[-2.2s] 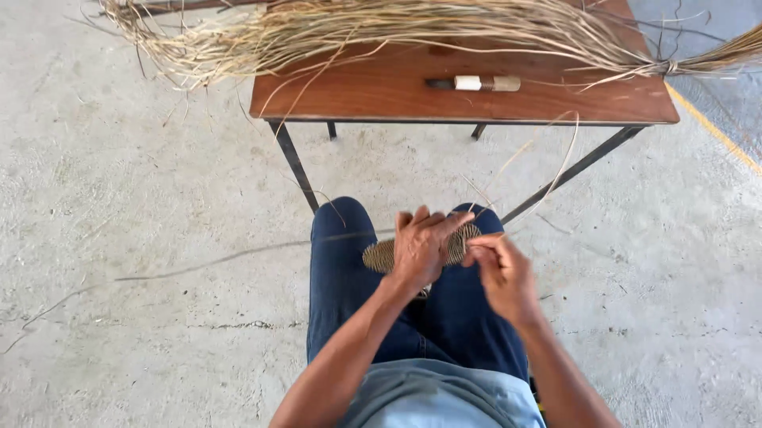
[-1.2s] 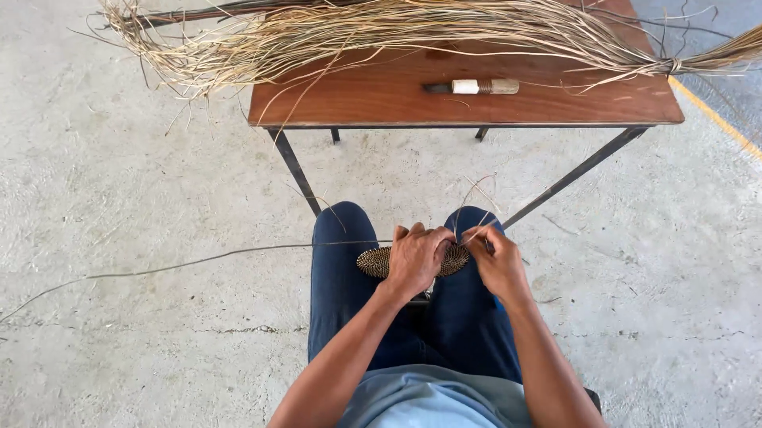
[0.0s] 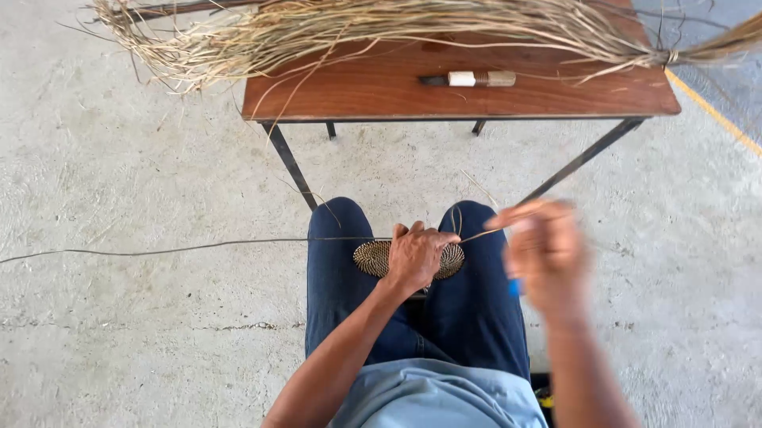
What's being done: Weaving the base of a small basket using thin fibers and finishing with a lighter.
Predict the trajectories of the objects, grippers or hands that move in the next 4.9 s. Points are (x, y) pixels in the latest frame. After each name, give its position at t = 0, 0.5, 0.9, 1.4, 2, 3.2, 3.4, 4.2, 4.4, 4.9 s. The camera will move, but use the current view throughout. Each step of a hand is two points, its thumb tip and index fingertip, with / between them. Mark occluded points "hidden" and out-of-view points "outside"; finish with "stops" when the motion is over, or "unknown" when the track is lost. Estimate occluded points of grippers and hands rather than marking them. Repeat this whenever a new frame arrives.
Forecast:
blue-handled tool: (514, 287) hidden hidden hidden hidden (493, 280) (496, 283) (496, 302) (495, 287) (517, 286)
thin pale weaving fiber: (481, 234) (488, 237) (493, 239) (483, 230) (484, 250) (473, 216) (470, 216) (489, 261) (499, 245) (485, 231)
left hand: (444, 244)/(456, 240) (444, 241)/(443, 242) (443, 242)/(441, 243) (444, 237)/(436, 242) (439, 227)/(433, 230) (444, 250)/(443, 246) (444, 250)/(444, 246) (448, 250)/(447, 249) (447, 251)/(448, 248) (431, 255)/(459, 242)

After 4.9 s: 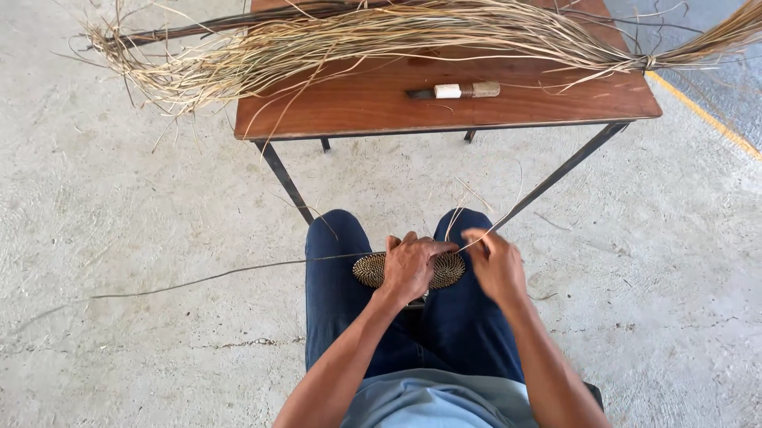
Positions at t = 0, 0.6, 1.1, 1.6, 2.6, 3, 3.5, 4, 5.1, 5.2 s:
oval woven basket base: (408, 269) (420, 271) (405, 264) (407, 272) (404, 265) (405, 272) (403, 269) (369, 238) (416, 267) (416, 267)
blue-handled tool: (511, 291) (549, 287) (603, 275) (565, 269) (504, 260) (573, 226) hidden hidden (502, 297) (504, 296)
thin pale weaving fiber: (479, 239) (512, 233) (533, 239) (479, 242) (479, 236) (479, 221) (459, 230) (453, 324) (490, 317) (489, 316)
left hand: (427, 264)/(454, 250) (444, 254)/(461, 244) (431, 251)/(452, 245) (435, 255)/(450, 248) (432, 255)/(449, 246) (435, 250)/(431, 251) (432, 245)/(425, 249) (395, 213)/(387, 218) (444, 257)/(442, 254) (444, 259)/(443, 255)
right hand: (469, 241)/(465, 234) (531, 232)/(524, 233) (657, 227)/(622, 240) (457, 258)/(454, 250) (520, 193)/(508, 200) (583, 149)/(560, 167) (444, 253)/(445, 245) (590, 312)/(585, 284) (458, 239)/(453, 240) (457, 241)/(453, 242)

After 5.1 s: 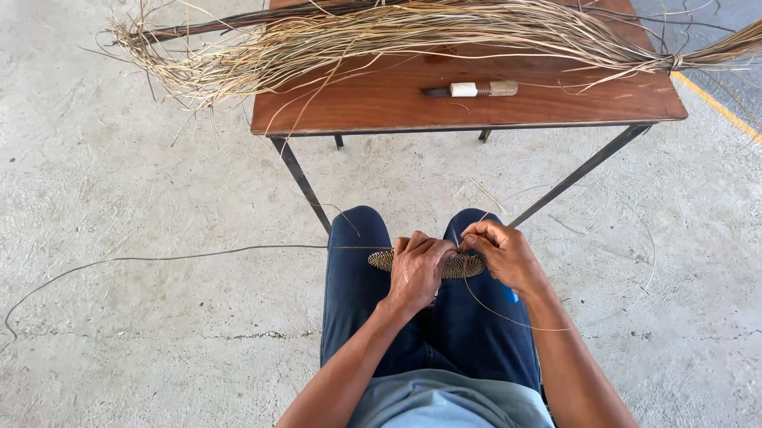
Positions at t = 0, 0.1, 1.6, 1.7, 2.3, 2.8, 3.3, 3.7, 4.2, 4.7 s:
blue-handled tool: (513, 295) (515, 294) (500, 298) (508, 298) (575, 297) (670, 295) (593, 300) (545, 303) (526, 260) (514, 232)
thin pale weaving fiber: (500, 315) (500, 314) (491, 249) (503, 227) (489, 226) (602, 253) (502, 247) (510, 226) (479, 246) (479, 224)
left hand: (454, 254)/(452, 250) (455, 255)/(453, 251) (455, 252)/(456, 248) (457, 252)/(457, 248) (450, 244)/(466, 233) (448, 250)/(463, 242) (447, 254)/(461, 243) (447, 251)/(462, 245) stops
right hand: (468, 235)/(464, 236) (468, 237)/(463, 238) (477, 229)/(477, 232) (476, 226)/(476, 230) (479, 245)/(475, 232) (701, 239)/(668, 269) (473, 251)/(467, 244) (541, 241)/(530, 227) (492, 220)/(486, 219) (498, 173)/(494, 175)

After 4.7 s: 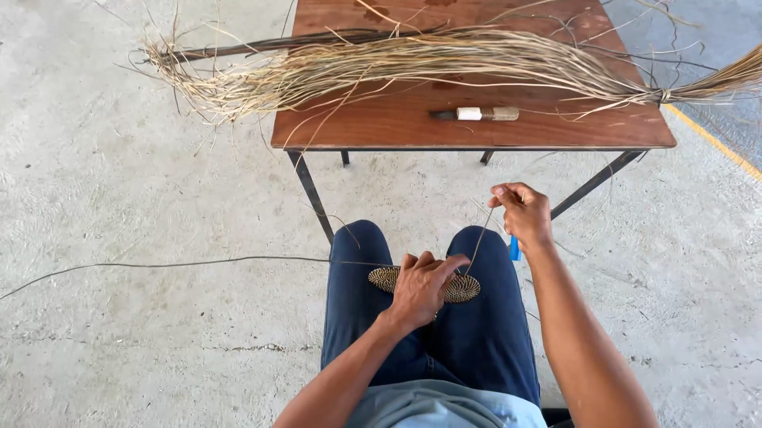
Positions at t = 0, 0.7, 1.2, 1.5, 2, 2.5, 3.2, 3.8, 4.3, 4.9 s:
oval woven basket base: (424, 283) (421, 285) (428, 272) (406, 254) (415, 267) (422, 271) stops
blue-handled tool: (514, 247) hidden hidden hidden hidden (498, 297) (510, 304) (505, 295) (502, 288) hidden
thin pale weaving fiber: (480, 239) (462, 252) (478, 243) (478, 258) (495, 313) (525, 296) (497, 290) (511, 259) (500, 250) (482, 260)
left hand: (453, 274)/(464, 263) (450, 267)/(441, 267) (461, 250)/(450, 252) (434, 230)/(427, 235) (447, 260)/(444, 253) (447, 260)/(444, 257) (445, 262)/(453, 253) (451, 267)/(448, 266) (448, 272)/(465, 265) (447, 260)/(460, 257)
right hand: (499, 190)/(494, 192) (460, 277)/(465, 272) (475, 266)/(476, 254) (581, 296)/(570, 284) (444, 271)/(436, 265) (470, 238)/(468, 236) (465, 251)/(462, 249) (477, 252)/(476, 256) (462, 237)/(462, 240) (515, 252)/(504, 244)

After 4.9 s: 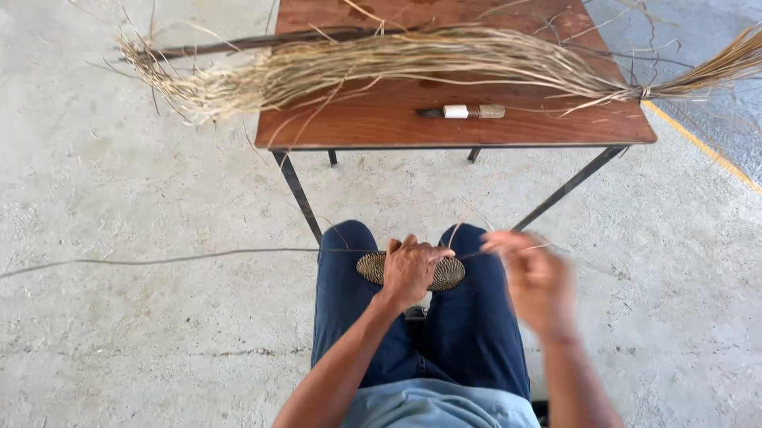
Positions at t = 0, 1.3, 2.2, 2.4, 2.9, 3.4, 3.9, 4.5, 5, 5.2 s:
blue-handled tool: hidden hidden (582, 270) (596, 263) (563, 293) (537, 318) (516, 337) (505, 297) (468, 304) (456, 306)
thin pale weaving fiber: (474, 254) (454, 350) (524, 250) (503, 253) (494, 245) (461, 259) (459, 344) (472, 255) (481, 295) (486, 295)
left hand: (439, 256)/(452, 252) (440, 258)/(453, 252) (446, 260)/(457, 255) (446, 258)/(452, 252) (441, 256)/(438, 255) (441, 253)/(434, 254) (438, 244)/(433, 243) (438, 257)/(434, 247) stops
right hand: (506, 245)/(495, 238) (457, 264)/(452, 258) (629, 216)/(604, 215) (660, 191)/(638, 192) (456, 273)/(461, 261) (481, 259)/(481, 255) (529, 266)/(524, 257) (488, 302)/(491, 277) (448, 288)/(447, 271) (456, 280)/(449, 269)

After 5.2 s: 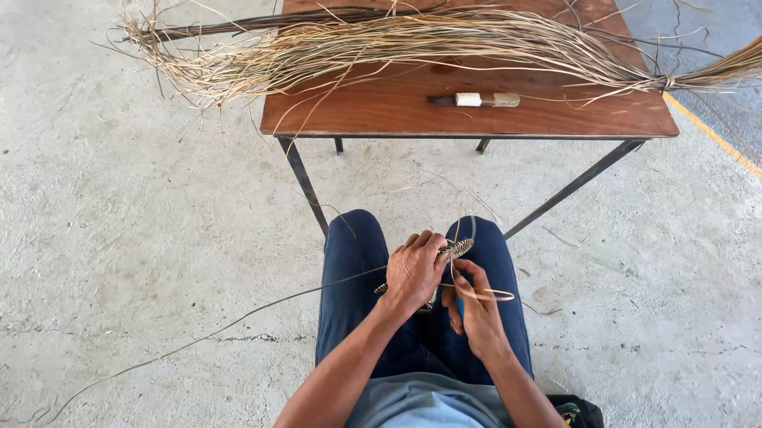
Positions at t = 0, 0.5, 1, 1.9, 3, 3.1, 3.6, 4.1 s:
blue-handled tool: (460, 303) (464, 303) (463, 299) (453, 303) (454, 295) (449, 300) (452, 296) (445, 296)
thin pale weaving fiber: (491, 294) (498, 296) (499, 280) (492, 287) (494, 274) stops
left hand: (445, 254)/(443, 245) (447, 258)/(442, 250) (449, 260)/(447, 255) (442, 258)/(435, 252) (436, 259)/(431, 249) (436, 258)/(429, 249) stops
right hand: (461, 277)/(454, 265) (468, 277)/(454, 264) (468, 274)/(458, 260) (456, 279)/(449, 259) (455, 275)/(444, 258) stops

